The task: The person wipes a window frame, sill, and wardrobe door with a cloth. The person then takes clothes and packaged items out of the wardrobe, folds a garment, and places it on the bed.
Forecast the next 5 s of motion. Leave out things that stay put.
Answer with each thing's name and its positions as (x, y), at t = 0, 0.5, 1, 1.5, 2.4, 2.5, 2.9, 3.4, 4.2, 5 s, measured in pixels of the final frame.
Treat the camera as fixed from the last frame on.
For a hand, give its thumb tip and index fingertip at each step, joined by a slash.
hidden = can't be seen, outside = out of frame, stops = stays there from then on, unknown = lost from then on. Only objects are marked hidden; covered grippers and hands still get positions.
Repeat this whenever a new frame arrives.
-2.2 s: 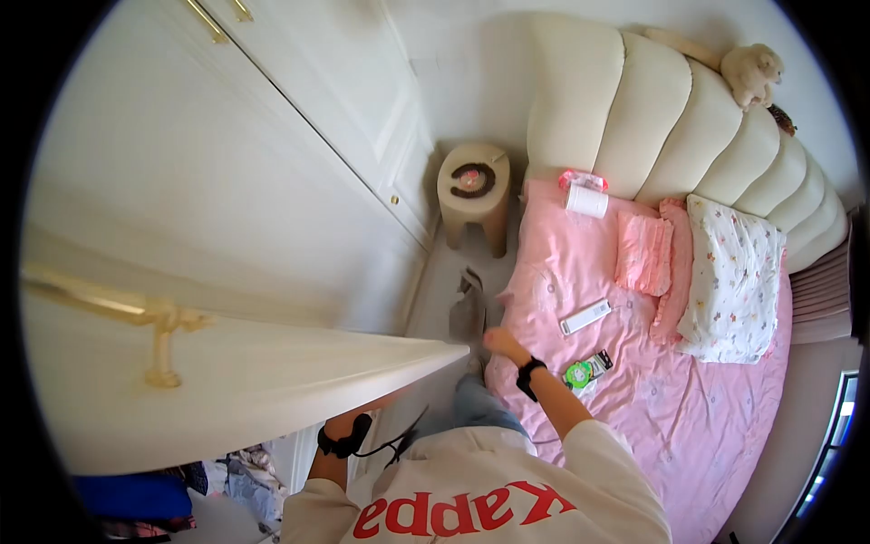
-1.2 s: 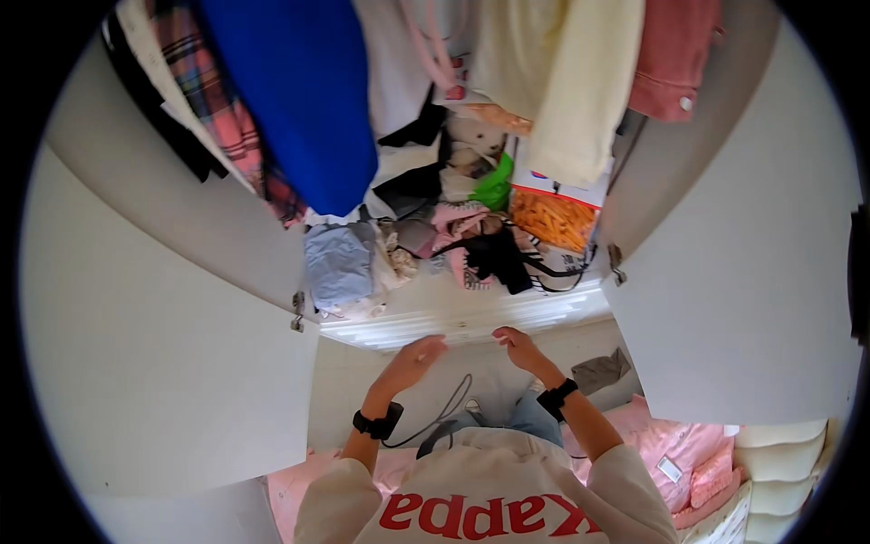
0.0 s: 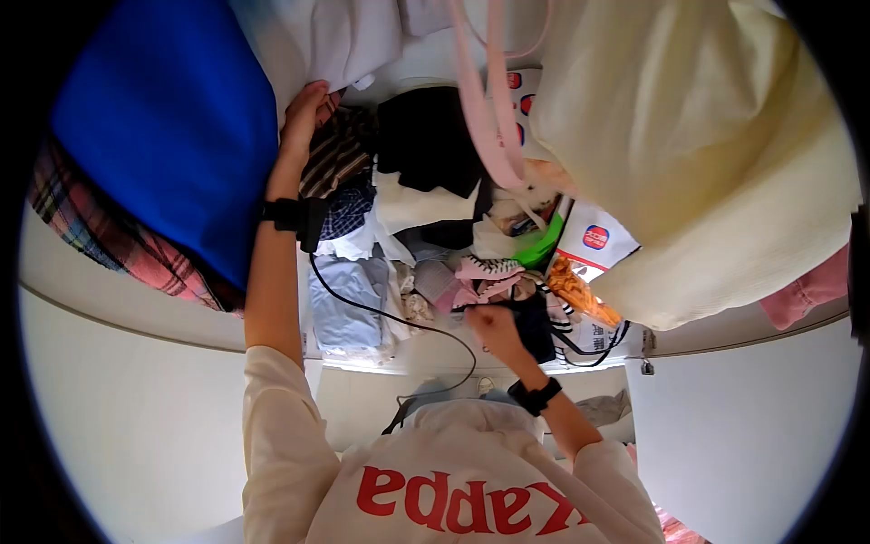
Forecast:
black T-shirt: (427, 139) (427, 139) (458, 126) (444, 129) (422, 238) (433, 291) (439, 346) (365, 434) (341, 424) (305, 416)
left hand: (324, 89)/(332, 84) (317, 90)/(322, 80) (324, 98)/(328, 89) (350, 88)/(358, 77) (332, 237)/(333, 213) (365, 262)/(366, 244) (399, 359)/(407, 348) (331, 415)/(322, 401) (281, 432)/(285, 428) (276, 408)/(294, 362)
right hand: (467, 314)/(478, 327) (398, 171)/(403, 129) (439, 119)/(453, 102) (426, 144)/(447, 117) (460, 210)/(452, 191) (459, 273)/(457, 248) (464, 315)/(463, 316) (382, 459)/(365, 437) (409, 363)/(416, 342) (316, 426)/(325, 423)

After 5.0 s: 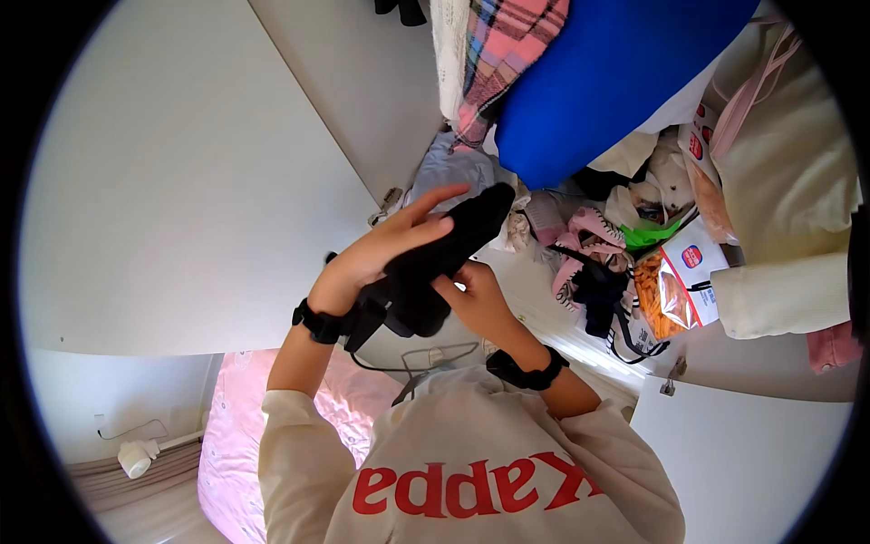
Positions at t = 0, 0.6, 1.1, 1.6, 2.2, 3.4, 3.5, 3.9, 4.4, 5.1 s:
black T-shirt: (442, 256) (435, 257) (463, 217) (428, 218) (431, 260) (484, 254) (487, 259) (479, 324) (482, 239) (483, 226)
left hand: (459, 218)/(466, 188) (364, 229)/(377, 216) (308, 157)/(314, 152) (324, 139)/(337, 129) (380, 230)/(399, 192) (338, 235)/(330, 245) (343, 247)/(339, 251) (370, 310)/(373, 305) (427, 157)/(424, 141) (430, 271)/(420, 255)
right hand: (430, 277)/(437, 280) (498, 249)/(498, 265) (596, 189)/(581, 179) (569, 223)/(570, 186) (445, 220)/(428, 210) (616, 243)/(616, 228) (609, 264)/(613, 246) (567, 345)/(570, 332) (576, 196)/(595, 181) (501, 310)/(515, 301)

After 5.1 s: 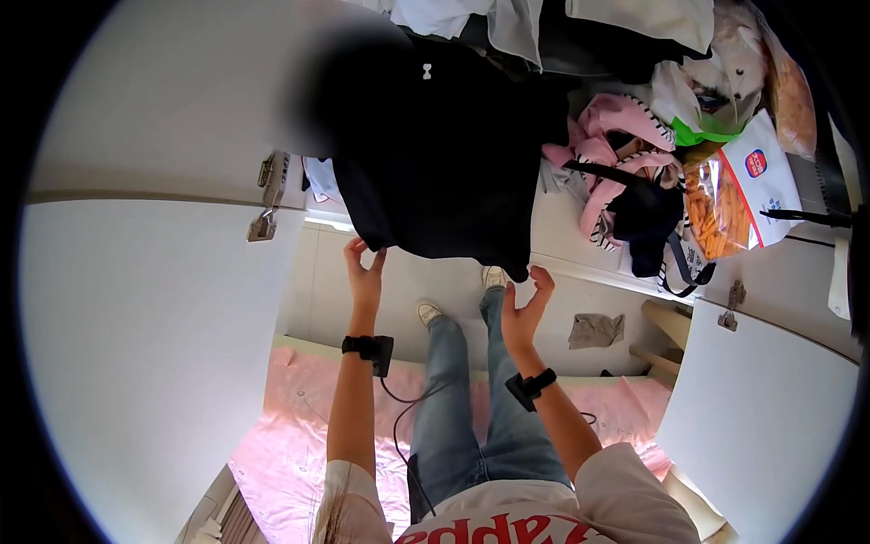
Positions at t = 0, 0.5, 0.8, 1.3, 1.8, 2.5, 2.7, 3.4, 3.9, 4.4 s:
black T-shirt: (442, 156) (436, 184) (432, 204) (428, 159) (436, 162) (441, 196) (442, 197) (447, 140) (452, 125) (441, 152)
left hand: (383, 251)/(359, 232) (361, 299)/(371, 290) (337, 341)/(338, 337) (359, 306)/(359, 323) (367, 314)/(376, 297) (354, 334)/(358, 322) (351, 323)/(341, 336) (422, 104)/(423, 82) (442, 96)/(427, 64) (412, 48)/(415, 26)
right hand: (513, 283)/(532, 266) (501, 277)/(503, 280) (537, 305)/(533, 301) (515, 108)/(513, 83) (493, 282)/(517, 265) (525, 314)/(520, 301) (551, 296)/(550, 281) (548, 134)/(561, 114) (542, 101)/(560, 86) (532, 100)/(544, 93)

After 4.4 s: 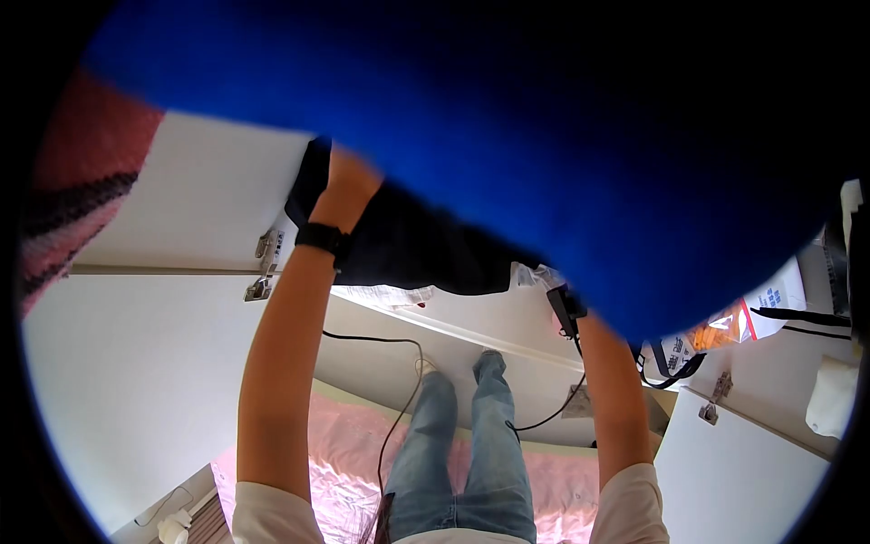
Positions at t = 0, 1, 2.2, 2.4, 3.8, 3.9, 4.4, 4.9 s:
black T-shirt: (415, 245) (333, 207) (354, 202) (351, 203) (367, 242) (367, 261) (368, 436) outside
left hand: (388, 146)/(391, 123) (311, 251)/(311, 238) (342, 283)/(350, 237) (324, 276)/(340, 235) (366, 297)/(357, 263) (355, 309)/(365, 276) (328, 451)/(345, 426) (215, 525)/(283, 490)
right hand: (516, 190)/(533, 180) (347, 199)/(345, 188) (402, 291)/(395, 273) (399, 288)/(391, 268) (367, 315)/(390, 296) (370, 331)/(396, 306) (414, 424)/(460, 374) outside

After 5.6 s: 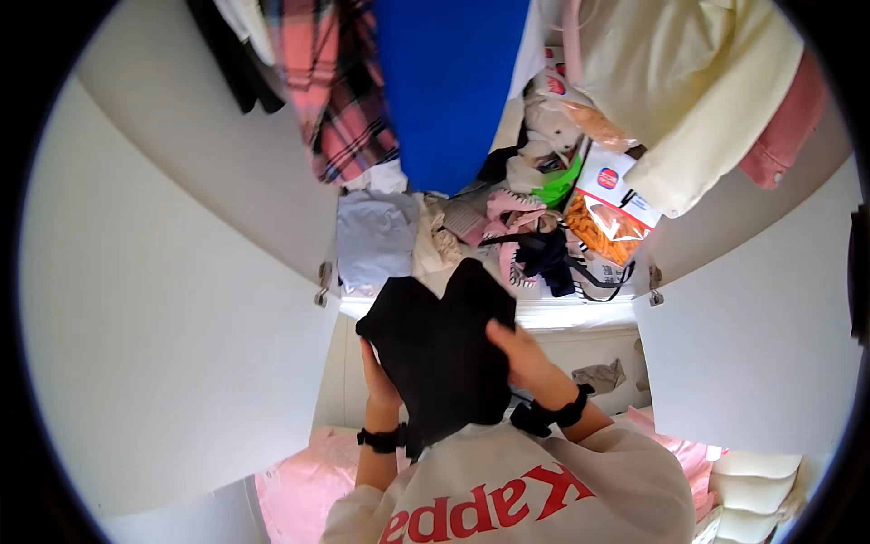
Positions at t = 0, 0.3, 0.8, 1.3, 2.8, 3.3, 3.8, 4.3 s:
black T-shirt: (442, 347) (450, 338) (454, 338) (527, 334) (519, 351) (508, 352) (500, 333) (467, 311)
left hand: (366, 337)/(403, 315) (401, 347)/(400, 325) (361, 363)/(333, 333) (517, 364)/(506, 343) (507, 353)/(503, 338) (494, 356)/(485, 341) (467, 338)/(454, 327) (437, 314)/(429, 301)
right hand: (483, 322)/(470, 320) (517, 311)/(501, 300) (487, 325)/(472, 315) (563, 317)/(529, 314) (548, 306)/(533, 291) (532, 302)/(515, 287) (543, 305)/(528, 289) (523, 305)/(522, 260)

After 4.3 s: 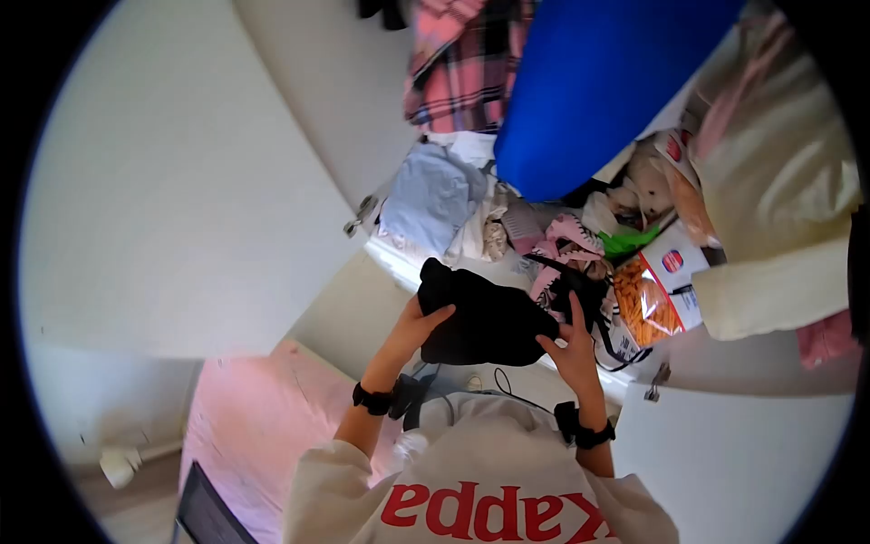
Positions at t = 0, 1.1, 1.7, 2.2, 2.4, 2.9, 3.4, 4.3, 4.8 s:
black T-shirt: (483, 320) (573, 344) (643, 286) (649, 249) (649, 241) (639, 260) (623, 285) (585, 419) (450, 524)
left hand: (453, 308)/(452, 290) (570, 353)/(586, 318) (614, 310)/(627, 274) (601, 289)/(610, 258) (601, 279)/(605, 219) (636, 238)/(632, 239) (595, 242)/(587, 240) (581, 384)/(580, 376) (466, 503)/(475, 501)
right hand: (537, 341)/(560, 298) (605, 326)/(613, 304) (686, 228)/(689, 208) (688, 186)/(693, 172) (690, 193)/(686, 187) (654, 278)/(672, 243) (663, 313)/(680, 280) (571, 472)/(578, 468) outside

